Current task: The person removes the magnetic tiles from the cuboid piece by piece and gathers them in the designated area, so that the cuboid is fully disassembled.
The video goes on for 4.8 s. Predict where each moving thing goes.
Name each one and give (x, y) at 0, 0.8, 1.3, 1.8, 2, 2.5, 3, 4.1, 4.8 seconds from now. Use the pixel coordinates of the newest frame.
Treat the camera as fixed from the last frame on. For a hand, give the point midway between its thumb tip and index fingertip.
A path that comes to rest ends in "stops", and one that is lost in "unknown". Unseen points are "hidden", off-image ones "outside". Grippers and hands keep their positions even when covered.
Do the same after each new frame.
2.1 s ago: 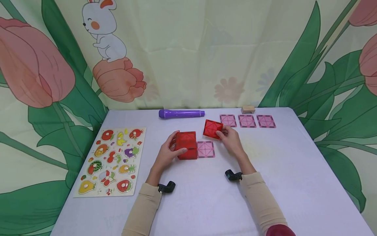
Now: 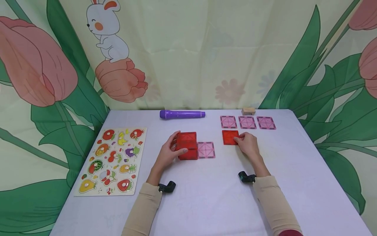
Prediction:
right hand: (240, 138) (240, 138) (240, 135) (232, 135) (226, 136) (214, 144) (209, 148) (211, 147) (216, 147)

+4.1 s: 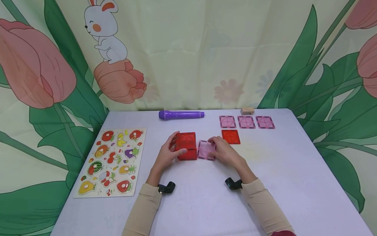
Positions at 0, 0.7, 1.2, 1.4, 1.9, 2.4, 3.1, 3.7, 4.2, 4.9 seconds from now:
pink square magnetic tile: (207, 150) (210, 151) (213, 147) (217, 144) (231, 139) (242, 135) (251, 136) stops
right hand: (210, 147) (215, 147) (221, 145) (225, 143) (240, 137) (251, 134) (261, 135) (261, 137) stops

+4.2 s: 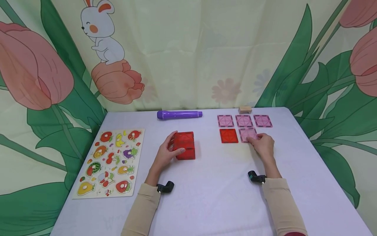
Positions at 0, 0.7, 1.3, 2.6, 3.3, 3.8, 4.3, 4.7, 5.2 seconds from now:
red square magnetic tile: (184, 140) (184, 140) (184, 140) (184, 140) (184, 141) (184, 141) (184, 139) (187, 138) (197, 134)
right hand: (257, 137) (257, 136) (244, 129) (200, 132) (192, 137) (192, 137) (191, 135) (195, 134) (206, 130)

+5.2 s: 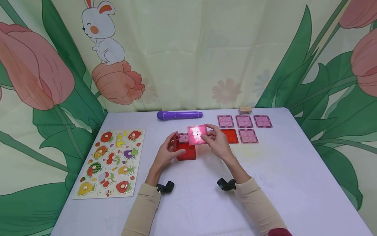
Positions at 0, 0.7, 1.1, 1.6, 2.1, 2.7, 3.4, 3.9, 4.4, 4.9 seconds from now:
red square magnetic tile: (197, 134) (218, 134) (232, 131) (246, 128) (258, 129) (267, 131) (270, 136) stops
right hand: (206, 131) (228, 130) (242, 127) (256, 124) (269, 125) (278, 127) (282, 133) (278, 137) (275, 138) (278, 133)

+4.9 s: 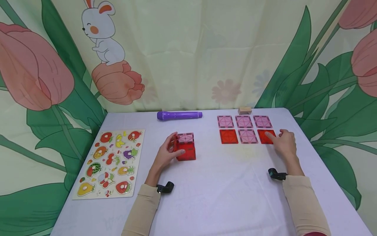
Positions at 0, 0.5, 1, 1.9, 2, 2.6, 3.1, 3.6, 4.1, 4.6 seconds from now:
red square magnetic tile: (186, 155) (186, 155) (186, 155) (186, 155) (186, 155) (187, 154) (187, 155) (187, 155) (194, 157) (206, 155)
right hand: (278, 133) (264, 126) (244, 125) (204, 141) (201, 143) (194, 151) (193, 154) (194, 157) (199, 158) (213, 155)

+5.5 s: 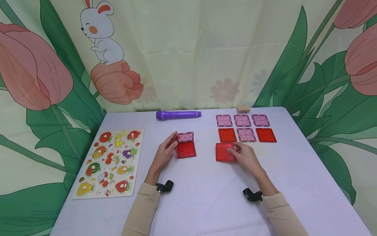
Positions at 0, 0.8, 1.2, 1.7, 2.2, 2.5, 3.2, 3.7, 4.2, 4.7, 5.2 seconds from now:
right hand: (232, 148) (240, 150) (240, 150) (240, 150) (233, 141) (224, 136) (203, 134) (194, 136) stops

